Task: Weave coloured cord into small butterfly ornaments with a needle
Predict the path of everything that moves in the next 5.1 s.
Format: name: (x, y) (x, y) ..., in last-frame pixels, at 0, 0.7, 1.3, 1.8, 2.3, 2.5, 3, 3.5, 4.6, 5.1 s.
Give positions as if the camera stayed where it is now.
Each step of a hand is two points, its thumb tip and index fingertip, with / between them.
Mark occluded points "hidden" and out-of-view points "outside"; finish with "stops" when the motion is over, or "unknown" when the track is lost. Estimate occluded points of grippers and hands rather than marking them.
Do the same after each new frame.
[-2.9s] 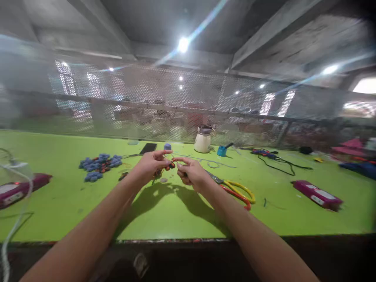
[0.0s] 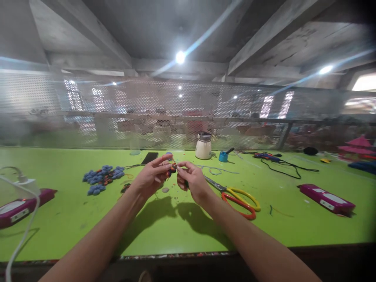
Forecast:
dark-handled crochet needle: (181, 173) (180, 166) (179, 166) (179, 165) (180, 169) (180, 171) (181, 168) (181, 167) hidden hidden
left hand: (173, 167)/(172, 158) (170, 166)/(170, 157) (168, 166)/(163, 166) (172, 167)/(171, 154) (177, 171)/(168, 148) (177, 174)/(173, 149) (177, 169)/(168, 152) (176, 168)/(167, 150) (177, 172)/(171, 153) (176, 172)/(174, 154)
right hand: (176, 167)/(177, 169) (181, 169)/(179, 168) (182, 170)/(180, 170) (180, 167)/(180, 169) (178, 171)/(175, 164) (178, 172)/(174, 165) (179, 167)/(175, 161) (184, 170)/(176, 166) (190, 176)/(176, 172) (186, 179)/(174, 174)

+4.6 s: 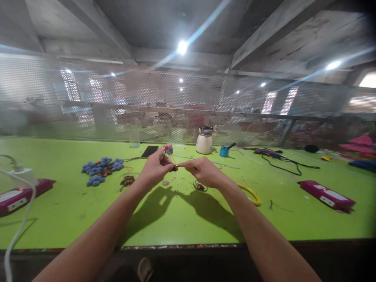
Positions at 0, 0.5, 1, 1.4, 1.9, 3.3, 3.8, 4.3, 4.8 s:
dark-handled crochet needle: hidden hidden (183, 172) hidden hidden (187, 174) (185, 169) (181, 160) (180, 160)
left hand: (178, 166)/(172, 146) (177, 165)/(175, 147) (176, 158)/(166, 145) (172, 161)/(164, 145) (172, 161)/(172, 150) (175, 172)/(183, 156) (175, 163)/(176, 152) (173, 160)/(173, 151) (172, 160)/(171, 149)
right hand: (190, 170)/(177, 166) (187, 173)/(175, 167) (177, 164)/(173, 160) (183, 167)/(172, 161) (181, 168)/(173, 161) (179, 170)/(175, 164) (178, 162)/(176, 159) (183, 163)/(179, 161) (184, 165)/(180, 163)

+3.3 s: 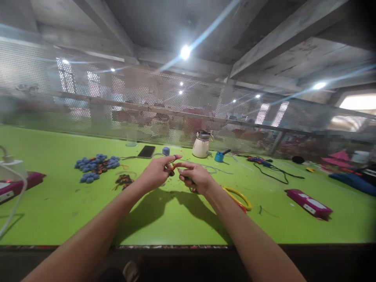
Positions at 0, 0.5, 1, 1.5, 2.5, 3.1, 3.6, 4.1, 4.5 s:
dark-handled crochet needle: (184, 176) (182, 171) (179, 161) (178, 162) (183, 172) (184, 171) (182, 163) (181, 163) (181, 166)
left hand: (173, 173)/(181, 158) (173, 165)/(174, 154) (172, 161)/(172, 152) (171, 161)/(170, 150) (176, 168)/(181, 156) (175, 162)/(176, 150) (175, 166)/(177, 157) (173, 166)/(176, 159) (172, 169)/(176, 160)
right hand: (177, 171)/(172, 166) (177, 164)/(174, 160) (181, 165)/(177, 163) (182, 166)/(178, 164) (179, 167)/(175, 163) (178, 163)/(174, 156) (181, 165)/(175, 159) (182, 166)/(175, 161) (184, 171)/(174, 166)

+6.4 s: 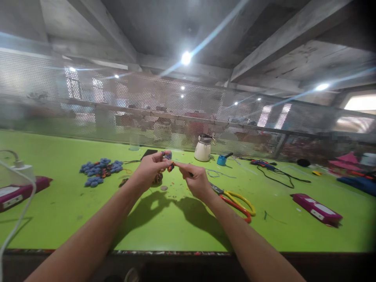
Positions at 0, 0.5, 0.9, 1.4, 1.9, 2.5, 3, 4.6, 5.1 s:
multicoloured cord butterfly piece: (171, 167) (169, 167) (171, 171) (172, 173) (172, 175) (173, 175) (174, 175) (176, 176) (172, 173)
dark-handled crochet needle: (183, 169) (180, 169) (181, 169) (180, 170) (179, 172) (183, 179) (184, 177) (185, 178) (179, 167)
left hand: (174, 162)/(172, 153) (171, 165)/(172, 160) (173, 169)/(172, 151) (174, 172)/(175, 152) (178, 171)/(172, 148) (178, 172)/(173, 151) (173, 175)/(172, 156) unknown
right hand: (180, 170)/(174, 163) (179, 172)/(172, 164) (180, 171)/(174, 165) (179, 172)/(173, 166) (176, 173)/(171, 167) (178, 173)/(173, 168) (178, 172)/(173, 167) (177, 169)/(177, 171) (181, 170)/(177, 167)

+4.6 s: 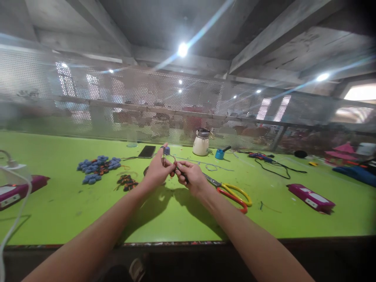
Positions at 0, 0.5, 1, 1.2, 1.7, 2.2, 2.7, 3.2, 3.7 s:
dark-handled crochet needle: (182, 172) (176, 161) (181, 162) (180, 163) (180, 163) (179, 163) (178, 165) (183, 171) (184, 169)
right hand: (174, 163)/(175, 165) (178, 164)/(175, 162) (183, 163)/(181, 165) (183, 164)/(181, 167) (182, 164)/(180, 167) (182, 165)/(180, 168) (180, 167)/(178, 169) stops

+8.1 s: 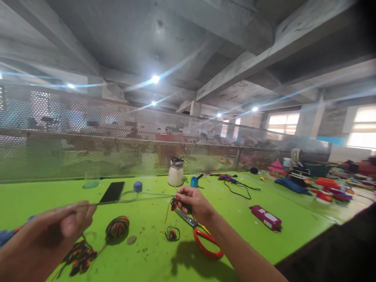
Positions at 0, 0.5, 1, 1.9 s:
multicoloured cord butterfly piece: (174, 204) (159, 211) (153, 223) (148, 229)
dark-handled crochet needle: (183, 204) (170, 207) (164, 217) (150, 218)
right hand: (177, 197)/(179, 198) (162, 202)/(164, 202) (156, 209)/(159, 211) (145, 219)/(148, 224)

